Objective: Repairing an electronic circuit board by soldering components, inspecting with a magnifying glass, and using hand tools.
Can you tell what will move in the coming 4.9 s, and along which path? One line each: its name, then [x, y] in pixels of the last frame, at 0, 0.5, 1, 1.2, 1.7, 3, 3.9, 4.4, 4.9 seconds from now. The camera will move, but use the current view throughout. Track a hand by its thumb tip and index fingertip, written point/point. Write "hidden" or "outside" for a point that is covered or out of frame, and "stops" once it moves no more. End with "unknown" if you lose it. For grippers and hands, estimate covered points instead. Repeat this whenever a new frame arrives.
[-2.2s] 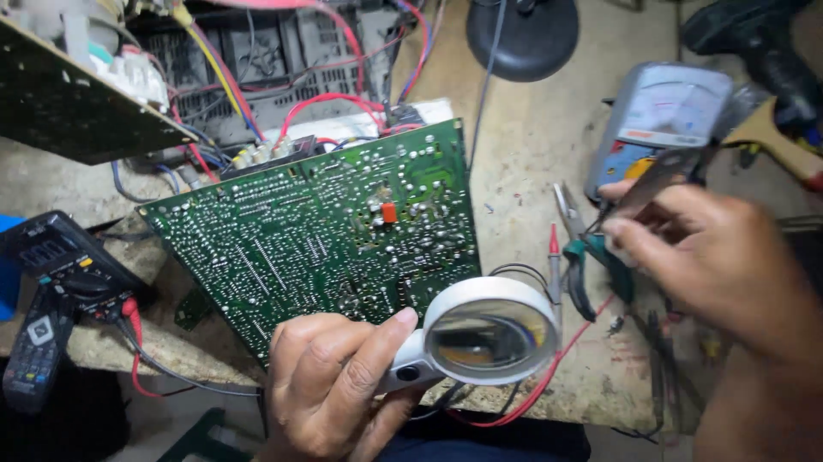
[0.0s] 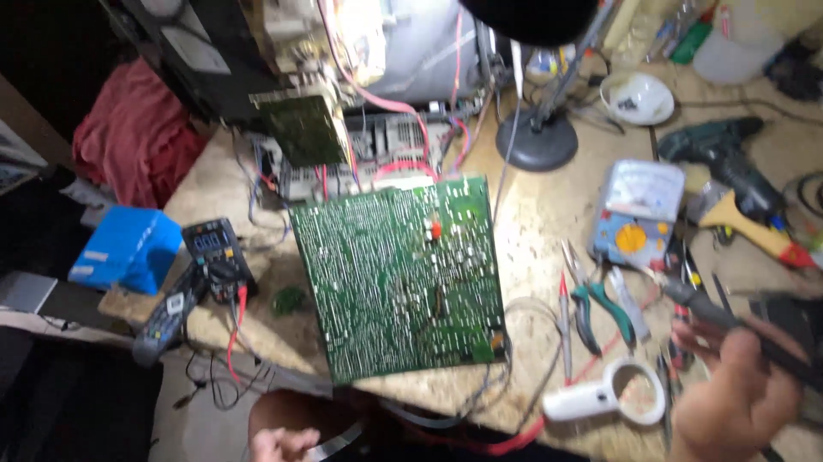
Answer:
grey-handled soldering iron: [727, 321] [654, 285] [592, 255] [592, 250] [584, 245] [585, 247] [582, 249] [582, 252] [574, 253]
thin solder wire: [334, 444] [361, 385] [419, 260] hidden hidden [453, 227] stops
left hand: [249, 384]/[260, 387] [349, 307]/[354, 304] [451, 257]/[426, 227] [430, 295]/[417, 275] [417, 231]/[421, 215] [440, 231]/[440, 227] stops

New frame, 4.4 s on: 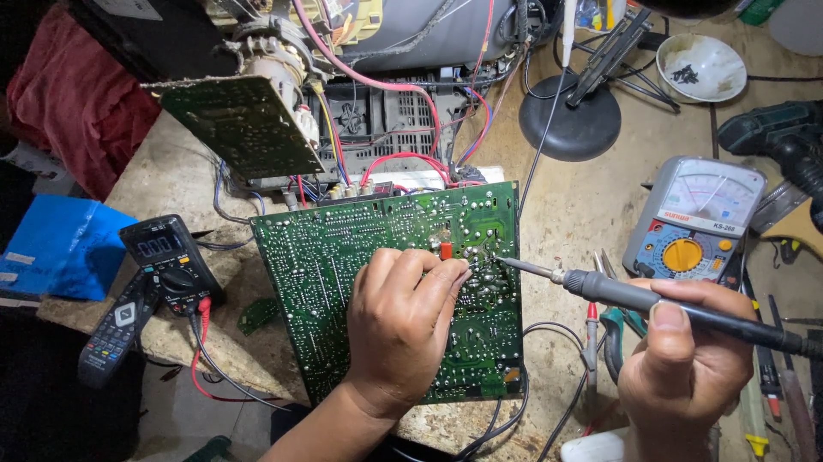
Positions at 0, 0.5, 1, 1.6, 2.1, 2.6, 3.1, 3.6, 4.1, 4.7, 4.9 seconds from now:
grey-handled soldering iron: [649, 303] [644, 313] [645, 306] [643, 317] [650, 318] [647, 324] stops
right hand: [666, 313]/[663, 291] [651, 328]/[669, 305] [656, 323]/[667, 305] [651, 338]/[666, 313] [654, 341]/[668, 316] [651, 340]/[663, 318] [646, 340]/[658, 317] stops

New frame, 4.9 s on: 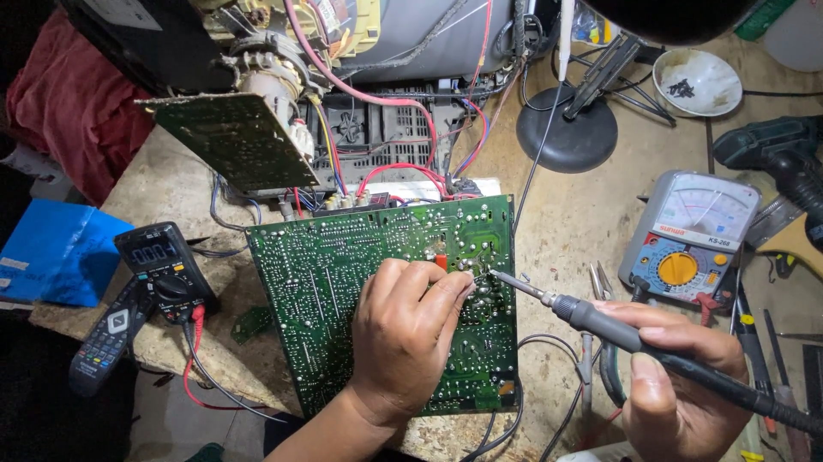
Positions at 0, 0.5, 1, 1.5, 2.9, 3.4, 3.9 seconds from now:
grey-handled soldering iron: [637, 339] [724, 357] outside outside hidden hidden hidden
thin solder wire: [480, 277] [497, 410] hidden hidden hidden hidden hidden
left hand: [465, 283]/[464, 277] [483, 420]/[478, 407] outside outside [424, 435]/[431, 395] [402, 434]/[417, 402] outside/[450, 429]
right hand: [641, 360]/[652, 336] [776, 402]/[782, 380] outside outside outside outside outside

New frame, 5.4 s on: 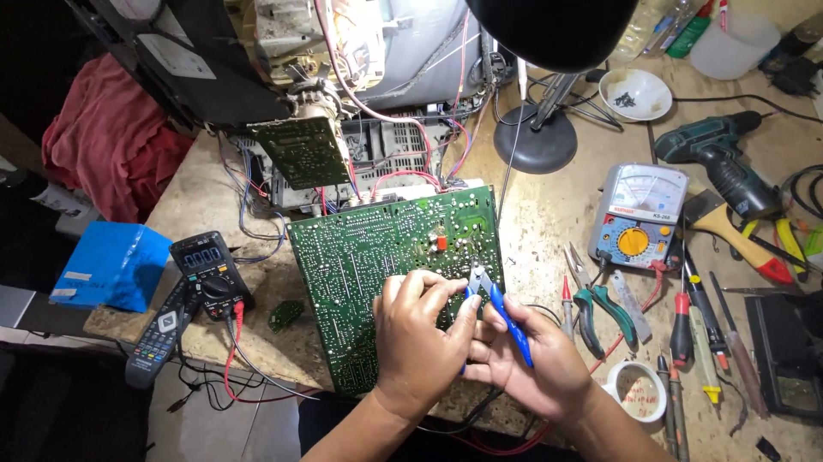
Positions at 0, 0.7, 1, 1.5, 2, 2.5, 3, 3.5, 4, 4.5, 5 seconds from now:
blue-handled flush cutters: [491, 312] [488, 304] [488, 303] [489, 301] [489, 300] [517, 305] [509, 303] [496, 306] [498, 304] [498, 306] [548, 298]
left hand: [472, 298]/[464, 287] [470, 293]/[465, 276] [472, 294]/[466, 276] [472, 292]/[465, 276] [483, 297]/[474, 251] [518, 312]/[500, 258] [466, 282]/[456, 244] [464, 286]/[461, 251] [469, 288]/[473, 251] [476, 289]/[479, 254] [473, 273]/[467, 239]
right hand: [507, 299]/[501, 330] [502, 287]/[496, 316] [501, 286]/[496, 315] [499, 285]/[494, 315] [497, 289]/[489, 312] [532, 290]/[504, 285] [529, 288]/[527, 322] [511, 290]/[513, 323] [511, 290]/[509, 319] [508, 292]/[507, 320] [568, 281]/[564, 317]

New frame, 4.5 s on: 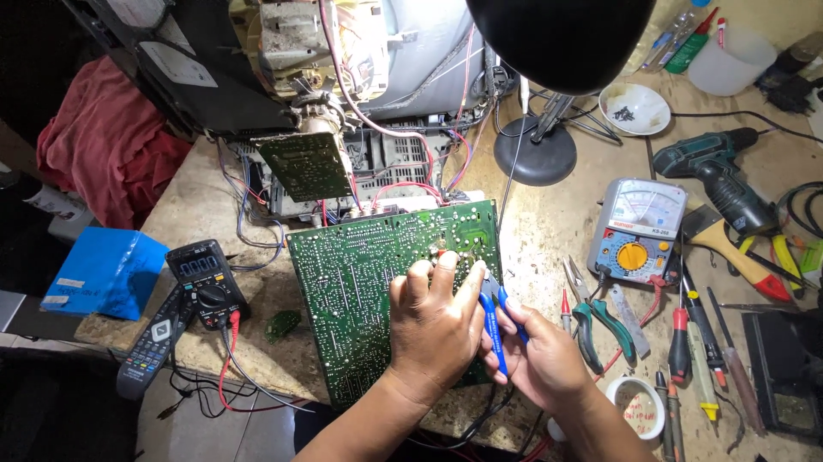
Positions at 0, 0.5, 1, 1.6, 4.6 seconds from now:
blue-handled flush cutters: [499, 317] [557, 310] [509, 310] [507, 310] [731, 326]
paintbrush with red-tipped wooden handle: [729, 248] [729, 248] [729, 248] [729, 248] [782, 195]
left hand: [478, 301]/[481, 266] [476, 286]/[470, 251] [470, 289]/[473, 253] [477, 296]/[483, 260] [319, 426]/[293, 433]
right hand: [509, 303]/[508, 331] [569, 293]/[566, 330] [514, 295]/[519, 327] [510, 295]/[510, 323] [771, 189]/[803, 185]

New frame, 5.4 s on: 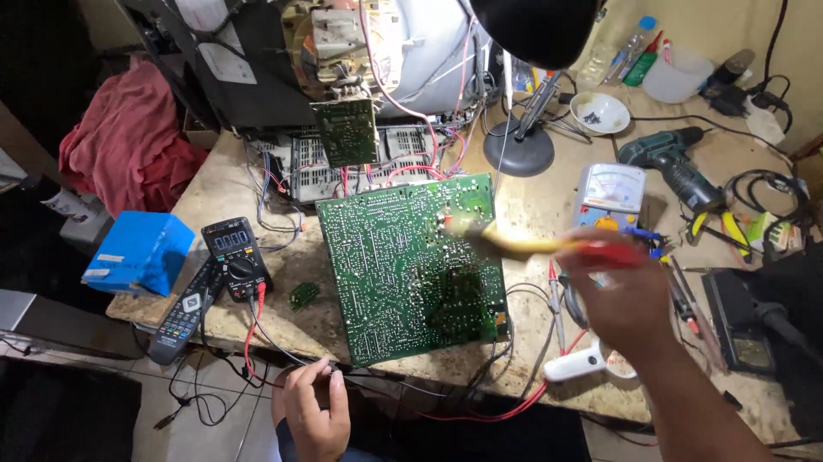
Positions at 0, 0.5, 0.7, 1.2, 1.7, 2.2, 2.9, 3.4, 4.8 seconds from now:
white magnifying glass: [592, 361] [592, 361] [592, 361] [592, 361] [592, 361] [592, 361] [566, 363] [588, 273] [612, 241]
paintbrush with red-tipped wooden handle: [540, 243] [571, 232] [567, 221] stops
left hand: [334, 374]/[324, 361] [316, 369]/[302, 357] [327, 365]/[313, 351] [340, 345]/[329, 328] [342, 338]/[338, 323] [344, 336]/[342, 324] [312, 405]/[292, 396] [322, 395]/[302, 389] unknown
right hand: [563, 259]/[569, 241] [615, 271]/[574, 252] [579, 257]/[551, 235] [489, 228]/[482, 213] [500, 244]/[494, 234] [500, 243]/[497, 233] [577, 393]/[564, 360] [576, 287]/[579, 255] [587, 205]/[605, 224]

